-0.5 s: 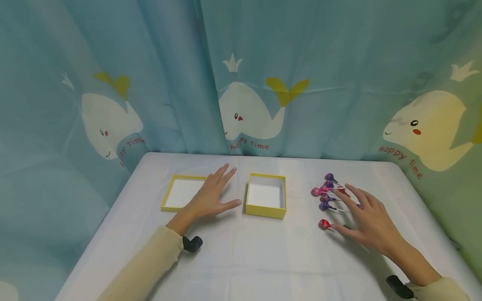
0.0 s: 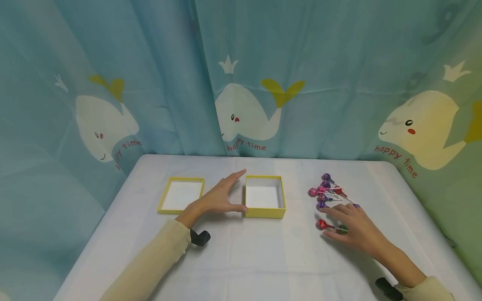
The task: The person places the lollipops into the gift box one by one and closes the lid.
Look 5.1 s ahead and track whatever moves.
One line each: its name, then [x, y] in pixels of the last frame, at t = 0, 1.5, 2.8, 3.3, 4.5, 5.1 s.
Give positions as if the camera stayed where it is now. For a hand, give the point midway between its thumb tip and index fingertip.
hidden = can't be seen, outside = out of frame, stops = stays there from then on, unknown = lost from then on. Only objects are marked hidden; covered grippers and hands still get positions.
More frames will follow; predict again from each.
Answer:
red lollipop: [322, 224] [324, 219] [289, 179] [263, 180] [252, 203] [252, 205]
right hand: [322, 224] [322, 222] [288, 182] [261, 183] [251, 207] [251, 208]

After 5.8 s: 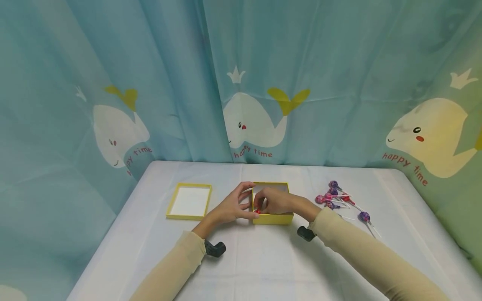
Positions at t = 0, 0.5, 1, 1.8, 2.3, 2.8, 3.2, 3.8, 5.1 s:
green lollipop: [350, 239] [350, 239] [350, 239] [350, 239] [350, 239] [350, 239] [350, 236] [351, 236] [315, 182]
right hand: [258, 213] [265, 203] [289, 196] [347, 215] [350, 231] [348, 240] [349, 240] [350, 240] [315, 186]

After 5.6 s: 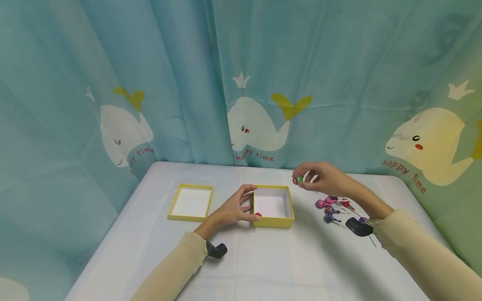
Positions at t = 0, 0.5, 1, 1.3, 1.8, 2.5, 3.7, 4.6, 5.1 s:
green lollipop: [298, 180] [286, 180] [270, 187] [266, 191] [263, 199] [261, 205] [261, 209] stops
right hand: [297, 183] [284, 184] [269, 189] [264, 194] [262, 202] [259, 210] [262, 208] [278, 197] [297, 189]

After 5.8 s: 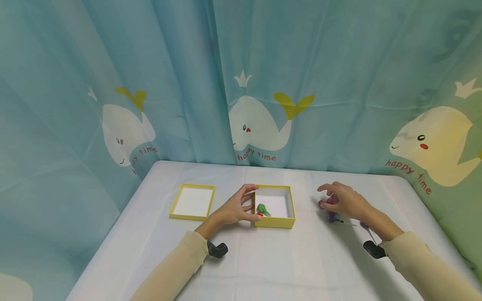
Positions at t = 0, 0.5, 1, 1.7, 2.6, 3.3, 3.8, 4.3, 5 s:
pink lollipop: [322, 203] [322, 203] [322, 204] [322, 200] [307, 183] [289, 180] [278, 185] [268, 192] [264, 197]
right hand: [321, 200] [322, 206] [323, 207] [322, 204] [306, 187] [288, 184] [276, 188] [266, 194] [263, 200]

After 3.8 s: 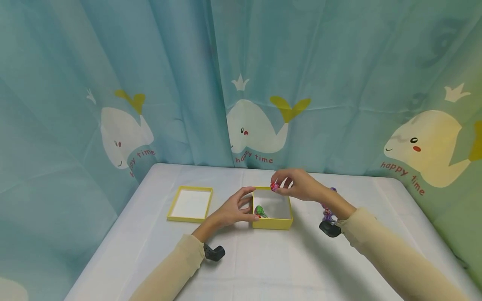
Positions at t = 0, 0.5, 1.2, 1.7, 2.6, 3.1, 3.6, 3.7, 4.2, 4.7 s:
pink lollipop: [275, 186] [266, 193] [262, 199] [260, 201] [258, 204] stops
right hand: [273, 190] [264, 196] [261, 201] [258, 204] [257, 206] [260, 204] [271, 204] [275, 204] [301, 203] [315, 207]

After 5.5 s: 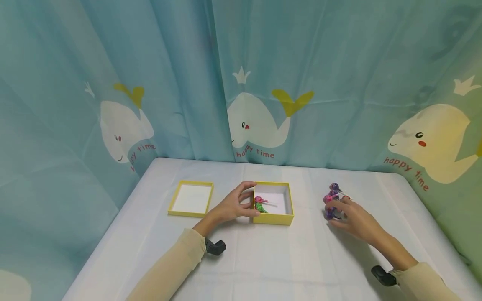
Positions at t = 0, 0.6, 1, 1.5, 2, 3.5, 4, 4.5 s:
purple lollipop: [329, 215] [330, 215] [330, 215] [330, 215] [330, 209] [275, 184] [270, 188] [265, 195]
right hand: [329, 216] [327, 217] [327, 218] [328, 218] [329, 212] [273, 186] [267, 191] [263, 197]

